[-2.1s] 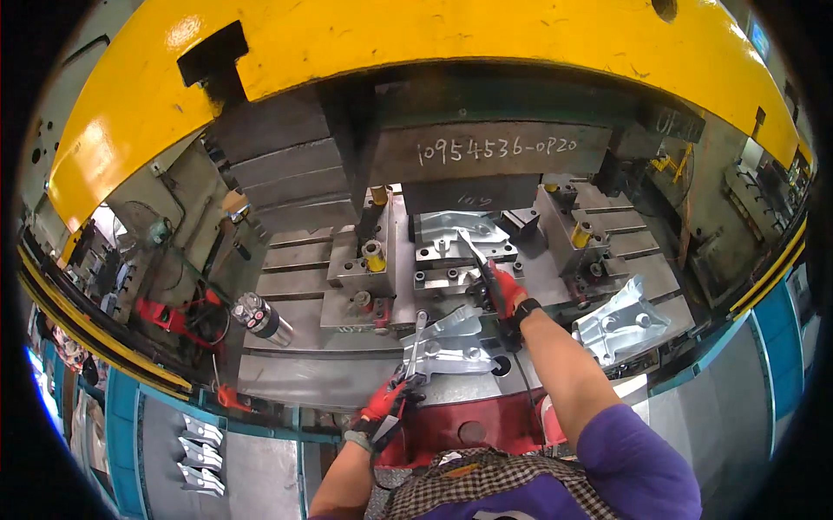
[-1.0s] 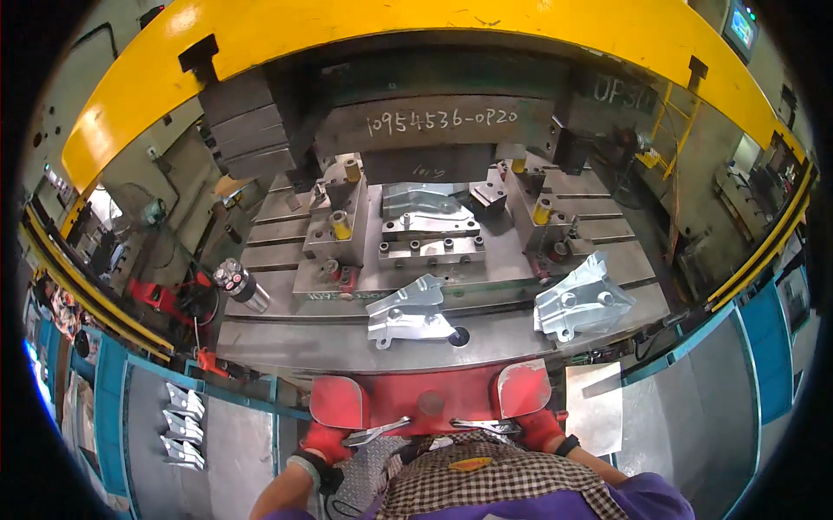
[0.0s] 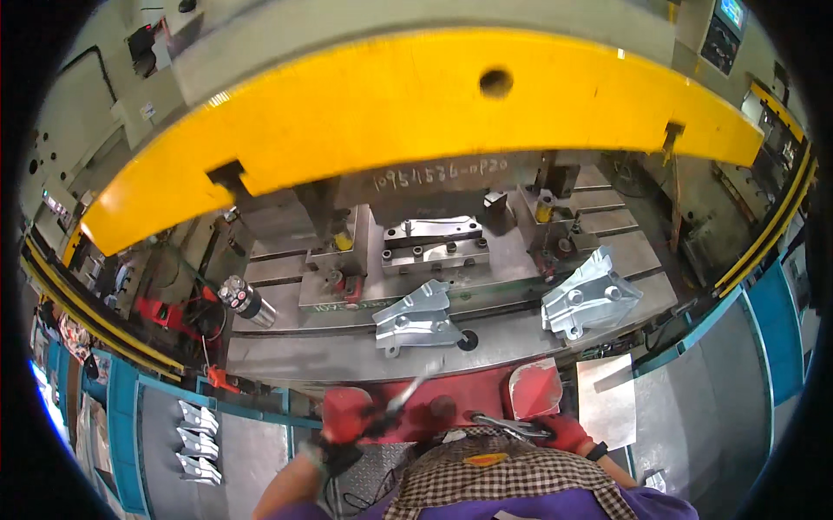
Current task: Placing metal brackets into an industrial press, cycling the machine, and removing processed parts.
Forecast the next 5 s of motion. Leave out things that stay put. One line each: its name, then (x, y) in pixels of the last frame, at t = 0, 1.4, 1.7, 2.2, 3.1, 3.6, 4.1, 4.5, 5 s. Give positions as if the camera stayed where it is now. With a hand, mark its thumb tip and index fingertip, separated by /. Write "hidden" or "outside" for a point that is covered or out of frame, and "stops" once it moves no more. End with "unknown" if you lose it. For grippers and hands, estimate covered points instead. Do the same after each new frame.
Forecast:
metal magnetic pickup tool: (405, 395) (397, 364) (385, 385) (394, 435) (397, 441) (397, 440) (418, 276) (421, 240) (407, 351)
metal magnetic pickup tool: (508, 425) (487, 286) (443, 241) (484, 335) (509, 429) (507, 427) (524, 409) (593, 370) (594, 340)
stamped silver metal bracket: (590, 296) (470, 232) (429, 210) (424, 211) (424, 211) (424, 211) (424, 211) (426, 209) (422, 297)
left hand: (382, 427)/(392, 405) (392, 404)/(401, 395) (378, 425)/(386, 416) (376, 462)/(381, 452) (379, 452)/(377, 433) (380, 455)/(377, 435) (411, 295)/(422, 301) (429, 264)/(432, 259) (402, 390)/(412, 387)
right hand: (533, 442)/(533, 419) (510, 297)/(497, 308) (455, 240)/(442, 260) (498, 359)/(497, 346) (527, 433)/(523, 415) (527, 433)/(522, 414) (538, 436)/(540, 421) (605, 398)/(588, 397) (609, 363)/(594, 371)

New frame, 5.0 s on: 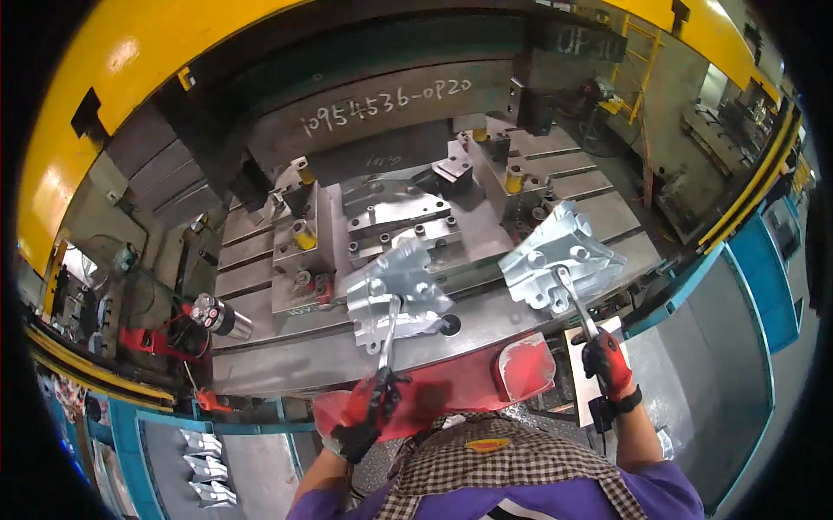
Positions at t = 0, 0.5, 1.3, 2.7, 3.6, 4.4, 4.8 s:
metal magnetic pickup tool: (388, 346) (383, 373) (385, 443) (396, 440) (390, 239) (385, 374) (392, 422)
metal magnetic pickup tool: (579, 309) (417, 232) (506, 412) (504, 406) (588, 318) (421, 232) (409, 218)
stamped silver metal bracket: (394, 286) (399, 309) (399, 309) (399, 309) (399, 309) hidden hidden
stamped silver metal bracket: (557, 256) (390, 197) (384, 191) hidden (392, 196) (397, 309) (397, 309)
stamped silver metal bracket: hidden (570, 266) (570, 266) (570, 266) (570, 266) (400, 199) (381, 196)
left hand: (389, 387)/(400, 382) (383, 414)/(388, 404) (371, 471)/(364, 451) (392, 467)/(384, 445) (384, 265)/(400, 271) (387, 414)/(393, 403) (379, 458)/(380, 440)
right hand: (598, 331)/(583, 341) (436, 236)/(422, 249) (533, 428)/(521, 402) (532, 415)/(525, 392) (602, 336)/(585, 346) (443, 237)/(430, 250) (417, 235)/(436, 231)

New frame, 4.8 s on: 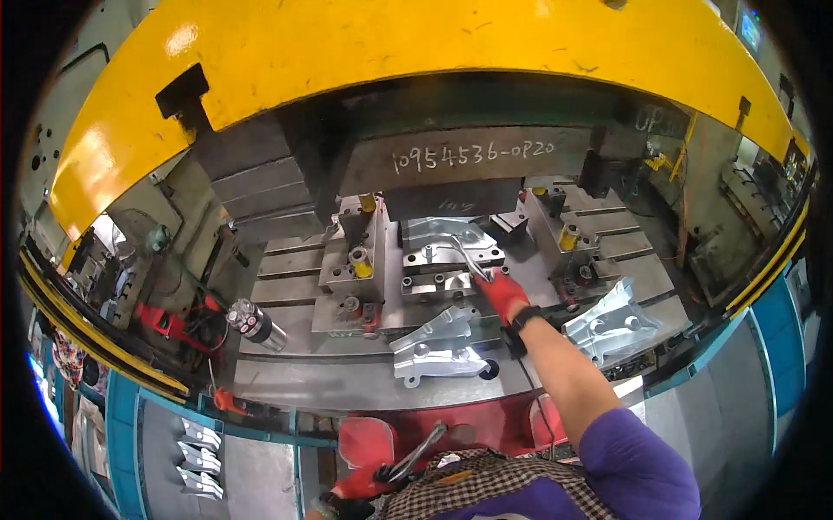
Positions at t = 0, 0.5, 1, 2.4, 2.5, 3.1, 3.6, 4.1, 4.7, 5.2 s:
metal magnetic pickup tool: (415, 452) (406, 469) (407, 466) (444, 265) (445, 266) (421, 399) (406, 410) (411, 471) (405, 465) (408, 462)
metal magnetic pickup tool: (469, 259) (523, 454) (518, 454) (594, 404) (601, 400) (604, 366) (477, 274) (497, 340) (517, 450) (516, 451)
stamped silver metal bracket: (446, 234) (451, 232) (451, 232) (451, 232) (455, 233) (441, 344) stops
stamped silver metal bracket: (610, 325) (610, 325) (610, 325) (610, 325) (610, 325) (587, 305) (456, 233) (448, 230) stops
left hand: (396, 484)/(399, 467) (389, 483)/(390, 460) (387, 476)/(384, 457) (453, 291)/(458, 283) (452, 289)/(458, 284) (413, 429)/(425, 427) (397, 451)/(406, 441) (394, 495)/(395, 478) (384, 479)/(381, 457) (383, 475)/(382, 452)
right hand: (475, 277)/(492, 275) (550, 468)/(547, 443) (544, 459)/(539, 440) (596, 431)/(587, 427) (603, 427)/(593, 423) (613, 383)/(606, 394) (489, 278)/(474, 294) (514, 369)/(513, 352) (539, 463)/(538, 441) (537, 458)/(540, 439)

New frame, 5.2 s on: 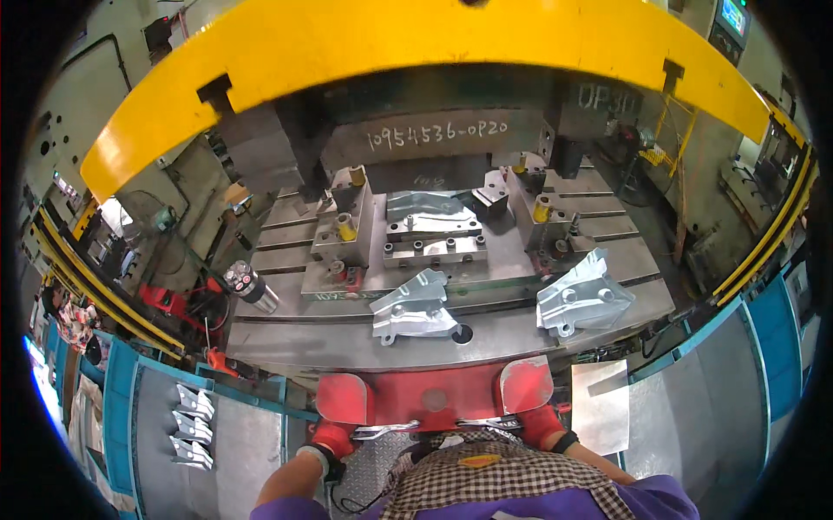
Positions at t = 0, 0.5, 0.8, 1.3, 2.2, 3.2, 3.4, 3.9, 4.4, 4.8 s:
metal magnetic pickup tool: (384, 429) (384, 429) (399, 393) (415, 237) (387, 348) (385, 431) (385, 430) (385, 428) (387, 430) (411, 259)
metal magnetic pickup tool: (489, 422) (491, 422) (497, 426) (549, 384) (502, 289) (497, 428) (489, 423) (489, 424) (492, 425) (513, 400)
stamped silver metal bracket: (427, 205) (427, 205) (427, 205) (427, 205) (409, 303) (415, 309) stops
stamped silver metal bracket: (583, 295) (583, 295) (583, 295) (583, 295) (476, 235) (425, 202) stops
left hand: (359, 441)/(360, 418) (365, 441)/(365, 422) (377, 417)/(382, 404) (415, 259)/(415, 253) (382, 382)/(397, 384) (365, 453)/(366, 431) (366, 447)/(365, 421) (368, 444)/(368, 421) (372, 446)/(366, 423) (399, 278)/(411, 285)
right hand: (511, 431)/(514, 412) (512, 430)/(515, 411) (518, 442)/(518, 420) (554, 411)/(546, 406) (516, 313)/(503, 318) (523, 447)/(520, 421) (513, 434)/(510, 412) (513, 431)/(513, 414) (514, 436)/(512, 416) (522, 426)/(523, 413)

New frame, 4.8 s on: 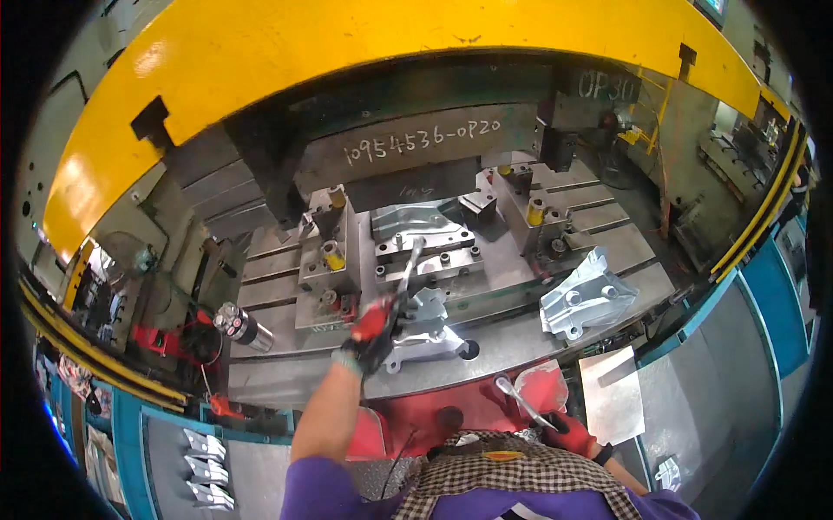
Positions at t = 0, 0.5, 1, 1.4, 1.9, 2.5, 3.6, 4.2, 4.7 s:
metal magnetic pickup tool: (406, 279) (403, 251) (395, 375) (389, 387) (409, 438) (402, 455) (415, 407) (397, 251) (397, 373)
metal magnetic pickup tool: (528, 407) (604, 349) (564, 325) (450, 259) (463, 293) (512, 430) (514, 429) (586, 367) (590, 343)
stamped silver metal bracket: (413, 218) (414, 223) (410, 322) (415, 330) (415, 330) (415, 330) (415, 330) (415, 330) hidden
stamped silver metal bracket: (587, 295) (587, 295) (533, 271) (422, 221) (412, 218) (412, 218) hidden (410, 219) (417, 316)
stamped silver metal bracket: hidden hidden (586, 296) (586, 296) (586, 296) (586, 296) (586, 296) (586, 296) (568, 288)
left hand: (396, 302)/(410, 306) (406, 271)/(415, 274) (390, 404)/(405, 403) (379, 423)/(383, 418) (390, 470)/(393, 461) (386, 474)/(385, 452) (400, 431)/(392, 410) (402, 272)/(408, 265) (391, 410)/(397, 402)
right hand: (542, 431)/(541, 417) (615, 366)/(604, 374) (585, 343)/(574, 356) (465, 262)/(452, 273) (472, 312)/(479, 300) (537, 434)/(531, 414) (540, 445)/(535, 424) (597, 388)/(586, 384) (605, 361)/(595, 364)

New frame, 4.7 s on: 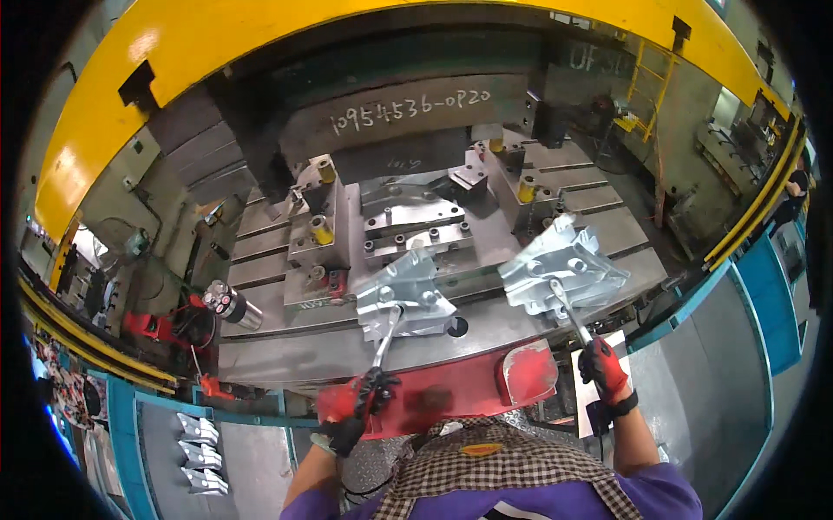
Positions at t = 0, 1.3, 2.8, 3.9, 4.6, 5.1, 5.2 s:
metal magnetic pickup tool: (383, 351) (387, 437) (392, 296) (380, 360) (390, 405) (390, 440) (389, 440)
metal magnetic pickup tool: (577, 322) (505, 418) (514, 394) (538, 297) (426, 231) (505, 416) (499, 411)
stamped silver metal bracket: (554, 266) (400, 197) (400, 197) (395, 306) stops
stamped silver metal bracket: hidden (575, 276) (575, 276) (506, 243) (400, 198) stops
left hand: (377, 388)/(383, 381) (373, 458)/(370, 437) (380, 318)/(391, 317) (376, 398)/(375, 389) (370, 434)/(375, 432) (374, 458)/(373, 435) (374, 459)/(373, 435)
right hand: (592, 341)/(582, 345) (533, 431)/(528, 405) (531, 419)/(530, 401) (559, 319)/(549, 324) (430, 247)/(448, 244) (534, 431)/(528, 402) (524, 414)/(522, 390)

